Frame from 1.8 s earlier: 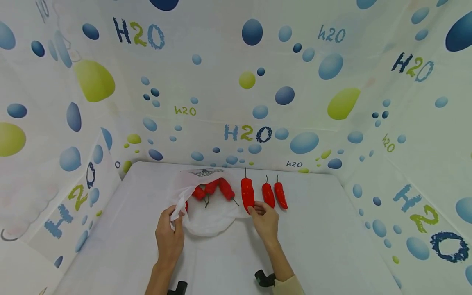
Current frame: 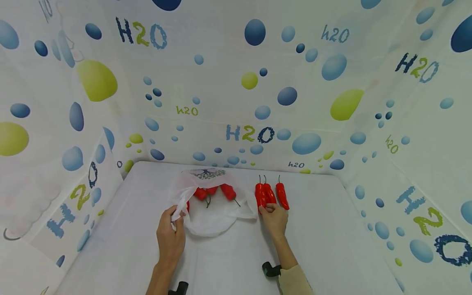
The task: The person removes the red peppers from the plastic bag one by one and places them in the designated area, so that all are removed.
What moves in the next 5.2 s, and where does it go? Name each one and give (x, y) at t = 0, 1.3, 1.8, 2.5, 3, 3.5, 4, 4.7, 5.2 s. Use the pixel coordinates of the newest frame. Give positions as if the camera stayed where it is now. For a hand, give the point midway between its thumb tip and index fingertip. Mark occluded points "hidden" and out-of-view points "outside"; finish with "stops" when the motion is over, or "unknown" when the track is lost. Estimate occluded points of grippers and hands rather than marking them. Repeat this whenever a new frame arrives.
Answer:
right hand: (257, 206) (267, 206) (271, 207) (267, 199) (262, 195) (249, 196) (232, 199) (204, 208) (196, 208)

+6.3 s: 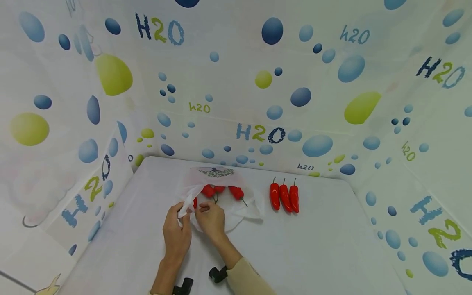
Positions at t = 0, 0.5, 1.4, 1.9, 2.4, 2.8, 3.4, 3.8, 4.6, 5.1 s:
red pepper: (195, 203) (195, 203) (197, 203) (198, 202) (200, 202) (202, 201) (206, 201) (211, 201) (219, 201) (225, 201)
right hand: (192, 208) (190, 208) (190, 209) (192, 206) (195, 205) (198, 206) (204, 207) (208, 208) (216, 210) (221, 210)

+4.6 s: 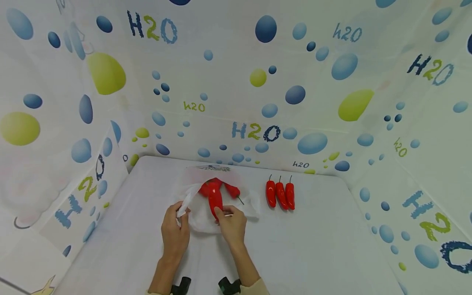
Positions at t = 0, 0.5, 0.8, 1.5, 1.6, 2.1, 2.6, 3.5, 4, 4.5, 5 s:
red pepper: (215, 199) (221, 200) (225, 200) (239, 199) (241, 198) (252, 193) (260, 190) (264, 190) (266, 191) (269, 193) (270, 195)
right hand: (212, 208) (217, 209) (222, 209) (234, 206) (235, 206) (247, 201) (255, 197) (260, 198) (260, 200) (263, 203) (266, 206)

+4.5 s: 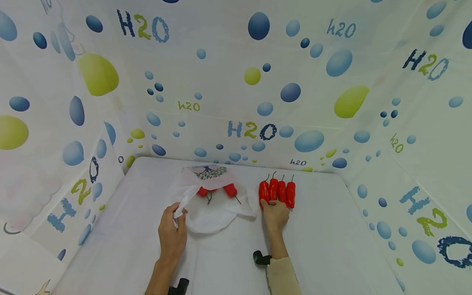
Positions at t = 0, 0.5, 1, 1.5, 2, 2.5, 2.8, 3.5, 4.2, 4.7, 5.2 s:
right hand: (260, 201) (264, 205) (264, 206) (265, 199) (258, 192) (245, 192) (234, 192) (227, 193) stops

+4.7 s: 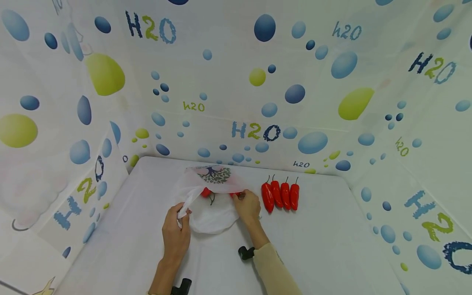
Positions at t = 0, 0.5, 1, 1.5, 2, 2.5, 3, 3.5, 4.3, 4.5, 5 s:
red pepper: (235, 193) (235, 192) (236, 191) (237, 189) (239, 185) (243, 185) (248, 186) (253, 188) (265, 193) (268, 195) (275, 200)
right hand: (231, 194) (231, 194) (232, 192) (235, 192) (238, 191) (243, 194) (248, 195) (252, 199) (265, 204) (267, 206) (274, 211)

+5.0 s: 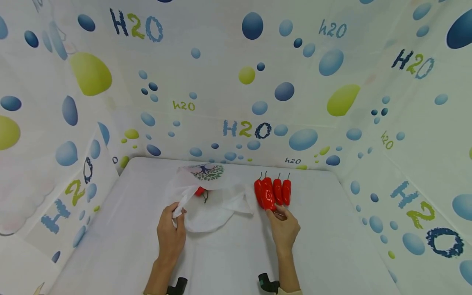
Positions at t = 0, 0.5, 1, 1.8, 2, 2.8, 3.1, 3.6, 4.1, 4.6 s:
red pepper: (268, 196) (276, 201) (282, 206) (285, 211) (286, 212) (290, 217) stops
right hand: (266, 207) (274, 211) (281, 216) (285, 221) (286, 222) (289, 227) (291, 229) (290, 230) (292, 228) (292, 222)

